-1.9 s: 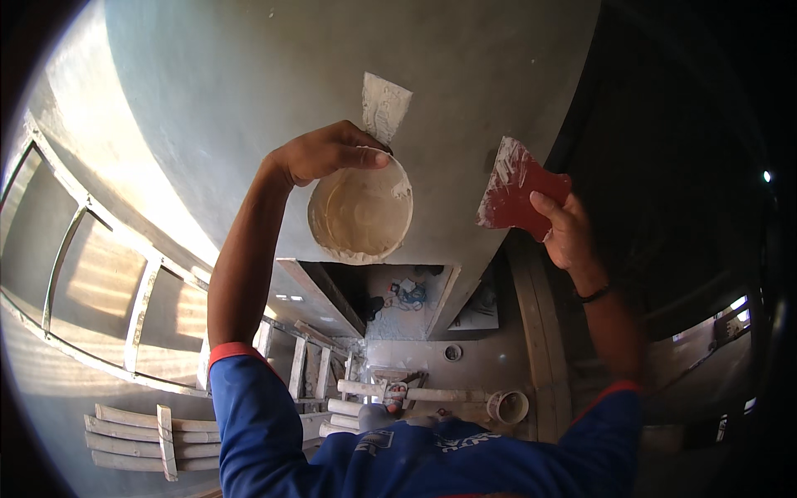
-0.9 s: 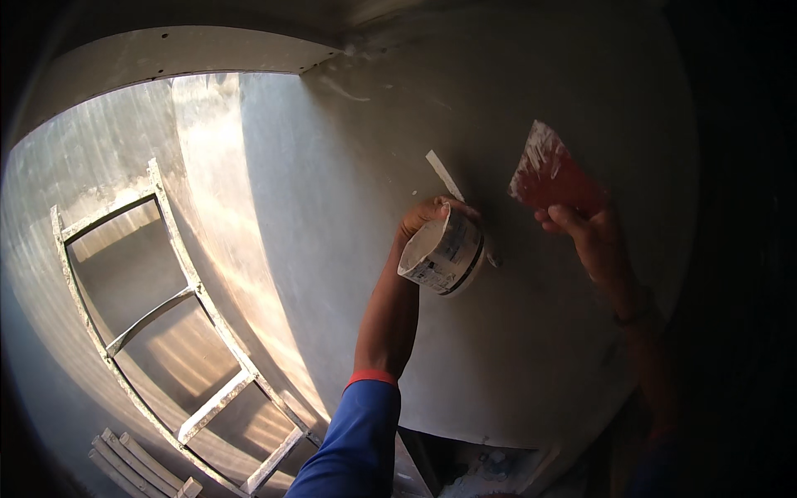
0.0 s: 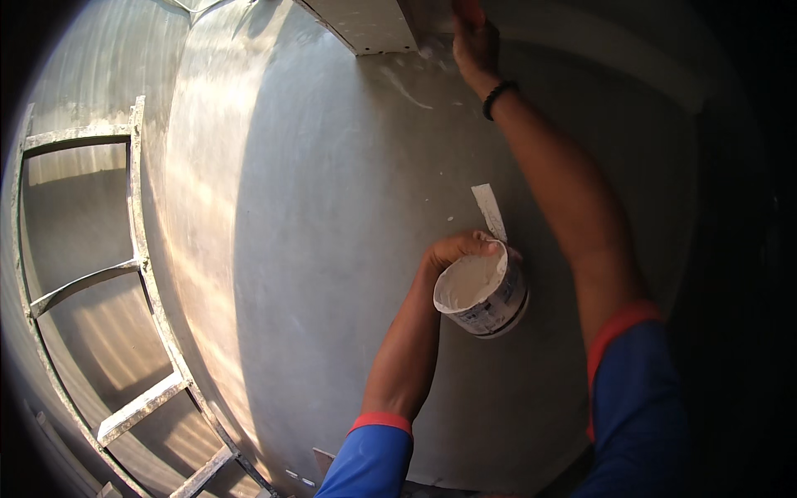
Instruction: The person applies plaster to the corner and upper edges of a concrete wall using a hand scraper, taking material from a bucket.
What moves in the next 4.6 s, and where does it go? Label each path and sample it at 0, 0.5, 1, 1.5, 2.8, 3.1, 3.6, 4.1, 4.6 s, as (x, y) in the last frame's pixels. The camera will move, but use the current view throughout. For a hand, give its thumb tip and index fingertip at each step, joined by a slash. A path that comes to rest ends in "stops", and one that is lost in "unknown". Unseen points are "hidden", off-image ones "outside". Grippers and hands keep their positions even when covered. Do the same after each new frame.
right hand: (460, 14)/(459, 8) (448, 14)/(452, 4) (445, 20)/(442, 14) (459, 13)/(453, 10) (456, 12)/(454, 9) (462, 13)/(460, 8) (472, 14)/(471, 13) (454, 14)/(454, 5) (473, 15)/(469, 11)

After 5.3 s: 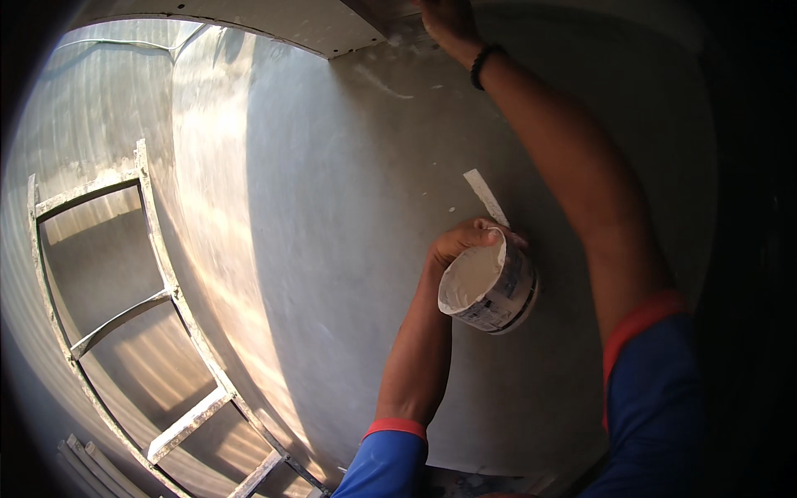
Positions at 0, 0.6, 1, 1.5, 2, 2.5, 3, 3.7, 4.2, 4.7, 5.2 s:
small white plaster tub: (488, 283) (492, 281) (478, 284) (473, 284) (471, 284) (465, 279) (503, 311) outside outside outside outside
plaster-coated metal putty knife: (487, 199) (491, 198) (479, 202) (482, 202) (482, 203) (479, 201) (514, 222) outside outside outside outside
red plastic scraper: hidden hidden (477, 2) (565, 78) (567, 84) (658, 294) (658, 457) hidden hidden hidden outside
left hand: (495, 236)/(515, 241) (497, 235)/(518, 240) (483, 239)/(504, 243) (473, 238)/(498, 245) (475, 239)/(498, 245) (472, 237)/(495, 246) (524, 268)/(527, 273) outside outside outside outside
right hand: outside outside (479, 7)/(471, 7) (570, 91)/(556, 89) (581, 89)/(571, 92) (676, 308)/(652, 287) (669, 463)/(662, 455) unknown

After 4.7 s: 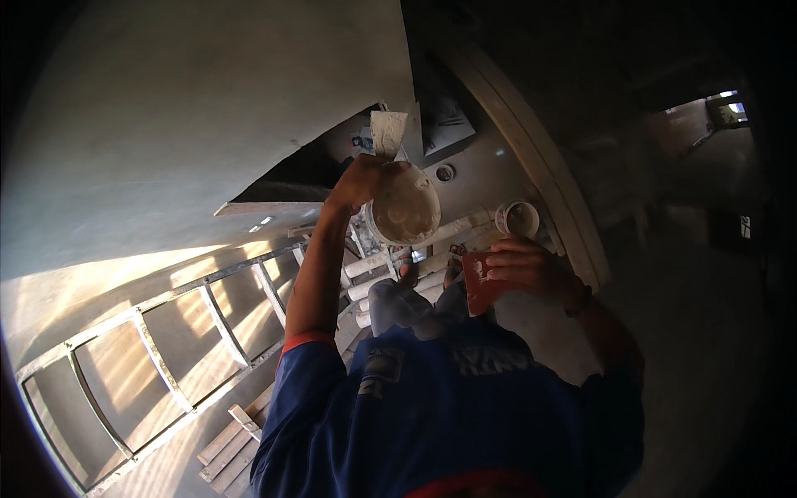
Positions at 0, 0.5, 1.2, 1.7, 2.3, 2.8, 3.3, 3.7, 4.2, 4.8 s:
small white plaster tub: (402, 204) (395, 238) (394, 221) (388, 234) (413, 273) (430, 253) (447, 244) (453, 238) (441, 252) (435, 257)
plaster-coated metal putty knife: (387, 134) (396, 156) (377, 153) (362, 171) (386, 226) (401, 220) (419, 209) (424, 199) (413, 210) (412, 233)
red plastic scraper: (489, 278) (463, 231) (441, 212) (508, 232) (516, 267) (522, 240) (520, 224) hidden hidden hidden
left hand: (406, 168)/(405, 176) (405, 190)/(404, 185) (380, 190)/(391, 185) (372, 208)/(379, 198) (404, 244)/(409, 249) (421, 231)/(422, 236) (439, 222)/(442, 228) (445, 214)/(447, 220) (433, 226)/(437, 230) (427, 242)/(430, 246)
right hand: (505, 283)/(495, 269) (471, 227)/(457, 208) (456, 224)/(463, 209) (505, 223)/(501, 212) (524, 272)/(523, 271) (525, 249)/(521, 240) (514, 235)/(514, 228) (492, 228)/(490, 223) (492, 272)/(493, 270) (517, 225)/(523, 221)

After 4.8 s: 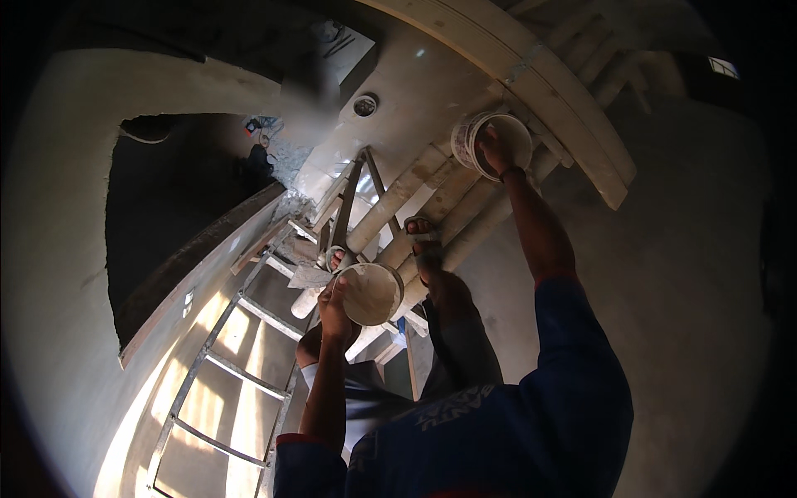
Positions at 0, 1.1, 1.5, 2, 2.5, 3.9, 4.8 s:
small white plaster tub: (370, 294) (302, 320) hidden hidden hidden hidden hidden
plaster-coated metal putty knife: (310, 278) (231, 301) hidden hidden hidden hidden hidden
left hand: (341, 280)/(354, 275) (264, 303)/(269, 287) unknown
right hand: (479, 139)/(485, 128) (523, 144)/(527, 139) (432, 139)/(444, 130) unknown

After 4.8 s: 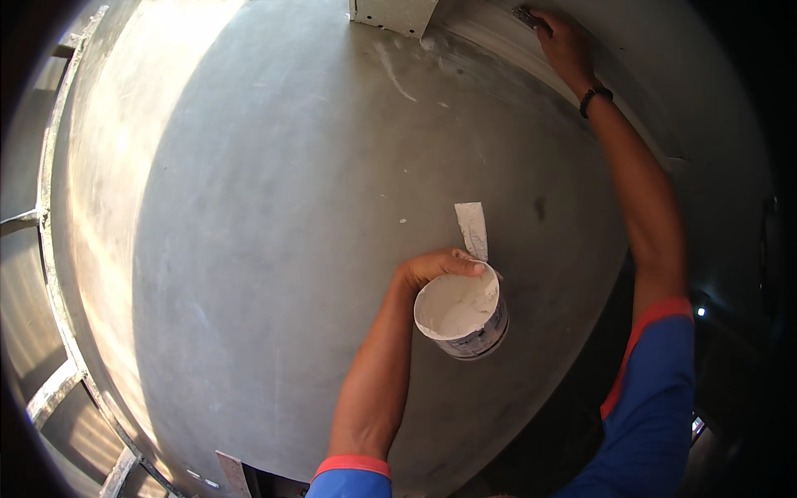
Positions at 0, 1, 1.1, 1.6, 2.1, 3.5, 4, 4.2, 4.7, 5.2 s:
small dark brush: (529, 17) (569, 48) (552, 40) (495, 9) (482, 6) (504, 6) (545, 28) (518, 12) (494, 7) (497, 9)
right hand: (540, 25)/(535, 13) (573, 55)/(570, 37) (554, 47)/(550, 28) (514, 21)/(508, 10) outside/(507, 1) (517, 4)/outside (553, 34)/(543, 16) (527, 17)/(516, 1) (505, 14)/(496, 2) (513, 15)/(513, 3)

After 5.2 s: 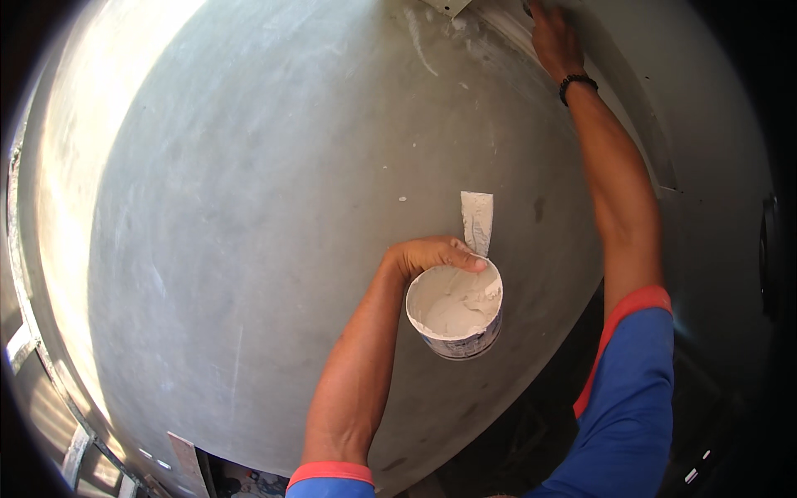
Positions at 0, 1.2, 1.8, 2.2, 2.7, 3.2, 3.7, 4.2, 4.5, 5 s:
small white plaster tub: (455, 308) (446, 307) (432, 306) (433, 305) (436, 305) (435, 305) (418, 302) (434, 306) (429, 306) (424, 308)
plaster-coated metal putty knife: (477, 223) (469, 223) (459, 223) (459, 221) (462, 223) (462, 222) (444, 218) (462, 224) (456, 222) (454, 223)
small dark brush: (528, 9) (580, 57) (503, 4) (508, 1) outside outside outside (495, 20) (517, 15) (525, 83)
left hand: (487, 268)/(484, 278) (478, 267)/(475, 276) (466, 266)/(465, 273) (465, 265)/(467, 272) (467, 266)/(468, 273) (466, 264)/(466, 273) (449, 265)/(453, 263) (465, 266)/(465, 273) (467, 268)/(465, 274) (457, 269)/(457, 272)
right hand: (544, 18)/(545, 7) (579, 64)/(581, 45) (502, 5)/(502, 6) (510, 3)/(512, 3) outside outside outside (490, 17)/(497, 16) (525, 22)/(532, 12) (526, 94)/(532, 77)

